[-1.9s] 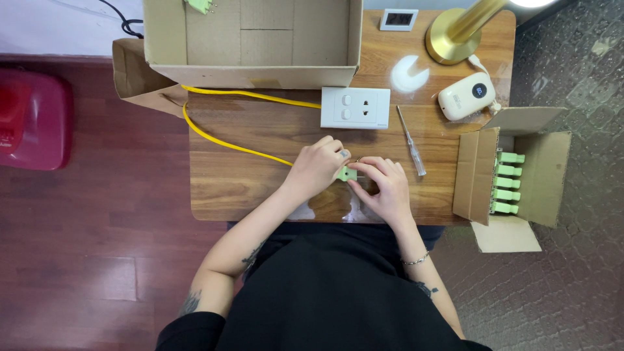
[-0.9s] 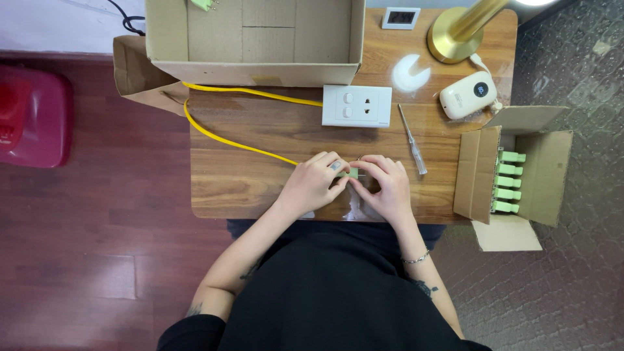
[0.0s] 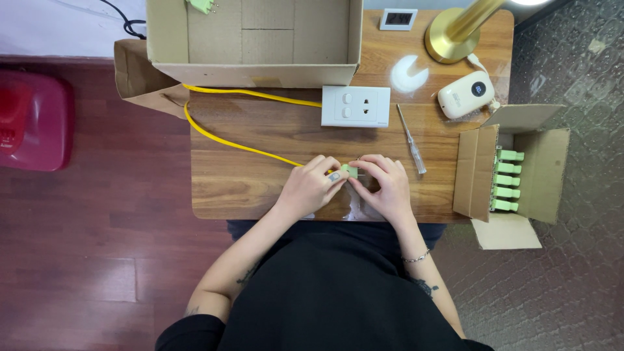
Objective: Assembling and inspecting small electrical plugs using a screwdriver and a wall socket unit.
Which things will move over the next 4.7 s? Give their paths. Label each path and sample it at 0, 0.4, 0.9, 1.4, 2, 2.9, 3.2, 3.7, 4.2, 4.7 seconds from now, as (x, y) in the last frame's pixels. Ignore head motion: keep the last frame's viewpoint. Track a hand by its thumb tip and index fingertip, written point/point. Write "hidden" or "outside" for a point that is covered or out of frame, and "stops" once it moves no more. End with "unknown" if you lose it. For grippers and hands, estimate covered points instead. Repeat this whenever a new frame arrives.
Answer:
green plug on cable: (349, 172) (351, 173) (347, 172) (350, 179) (347, 150) stops
left hand: (343, 179)/(338, 178) (344, 177)/(342, 173) (340, 179)/(340, 178) (339, 180)/(345, 175) (347, 160)/(344, 155) stops
right hand: (350, 179)/(351, 166) (351, 179)/(351, 166) (350, 179)/(352, 167) (348, 184)/(350, 171) (367, 157)/(367, 156) (359, 156)/(359, 159) (361, 152)/(358, 154) (353, 152)/(353, 153) (353, 154)/(351, 153) (415, 152)/(424, 147)

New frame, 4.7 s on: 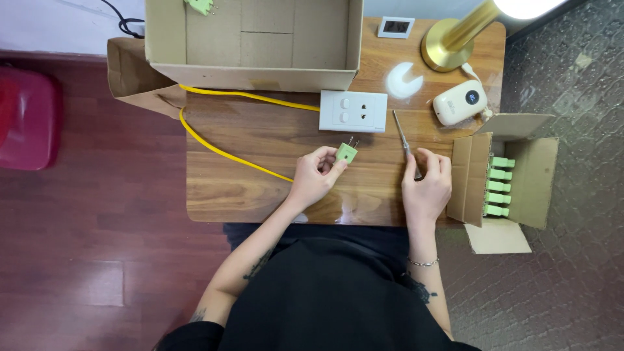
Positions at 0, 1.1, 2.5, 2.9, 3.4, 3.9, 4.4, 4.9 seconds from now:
clear-handled screwdriver: (407, 148) (378, 178) (375, 174) stops
right hand: (410, 158)/(419, 153) (387, 190)/(386, 186) (380, 176)/(381, 163) (378, 179)/(378, 168) (374, 176)/(377, 156) (376, 171)/(375, 162) (380, 177)/(382, 175) (376, 172)/(386, 186)

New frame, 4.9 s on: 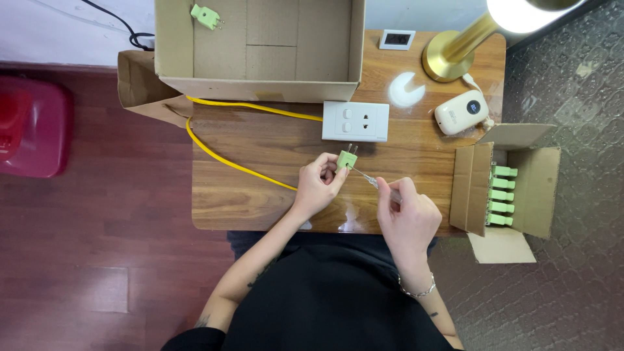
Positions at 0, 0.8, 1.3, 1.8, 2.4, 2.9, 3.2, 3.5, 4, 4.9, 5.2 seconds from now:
right hand: (380, 181)/(390, 195) (384, 180)/(394, 195) (384, 187)/(386, 184) (383, 178)/(394, 195) (385, 186)/(391, 188) (384, 188)/(393, 177) (386, 192)/(389, 184) (382, 188)/(386, 187) (384, 182)/(392, 196) (387, 187)/(388, 181) (387, 185)/(390, 185)

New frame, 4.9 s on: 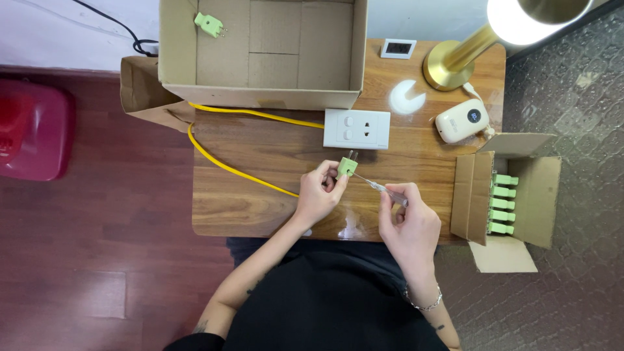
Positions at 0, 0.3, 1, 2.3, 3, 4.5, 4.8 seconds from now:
green plug on cable: (347, 167) (347, 166) (348, 168) (349, 169) (360, 157) (372, 128) (371, 127)
yellow cable: (204, 152) (203, 152) (203, 154) (204, 155) (202, 153) (217, 132) (216, 132)
clear-handled screwdriver: (381, 189) (380, 189) (383, 190) (414, 167) (413, 176) stops
left hand: (343, 178)/(343, 171) (343, 178)/(343, 170) (343, 178)/(342, 171) (346, 180)/(343, 170) (346, 184)/(352, 159) (354, 147)/(338, 121) (353, 149)/(338, 121)
right hand: (387, 197)/(388, 191) (387, 194)/(390, 195) (391, 191)/(394, 194) (417, 182)/(422, 177) (354, 175)/(346, 170) (374, 129)/(378, 122) (374, 129)/(378, 122)

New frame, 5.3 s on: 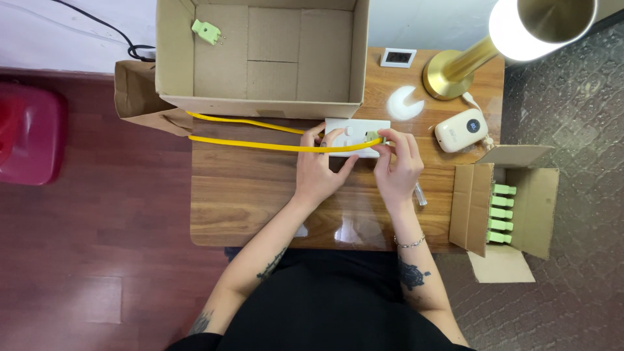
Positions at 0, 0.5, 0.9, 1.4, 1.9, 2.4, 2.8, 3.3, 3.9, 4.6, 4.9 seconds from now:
left hand: (356, 157)/(341, 131) (356, 156)/(341, 131) (357, 156)/(345, 131) (356, 157)/(349, 130) (360, 164)/(346, 138) (356, 160)/(345, 145) (356, 159)/(340, 128) stops
right hand: (378, 138)/(381, 132) (375, 141)/(379, 134) (364, 136)/(371, 127) (367, 142)/(373, 127) stops

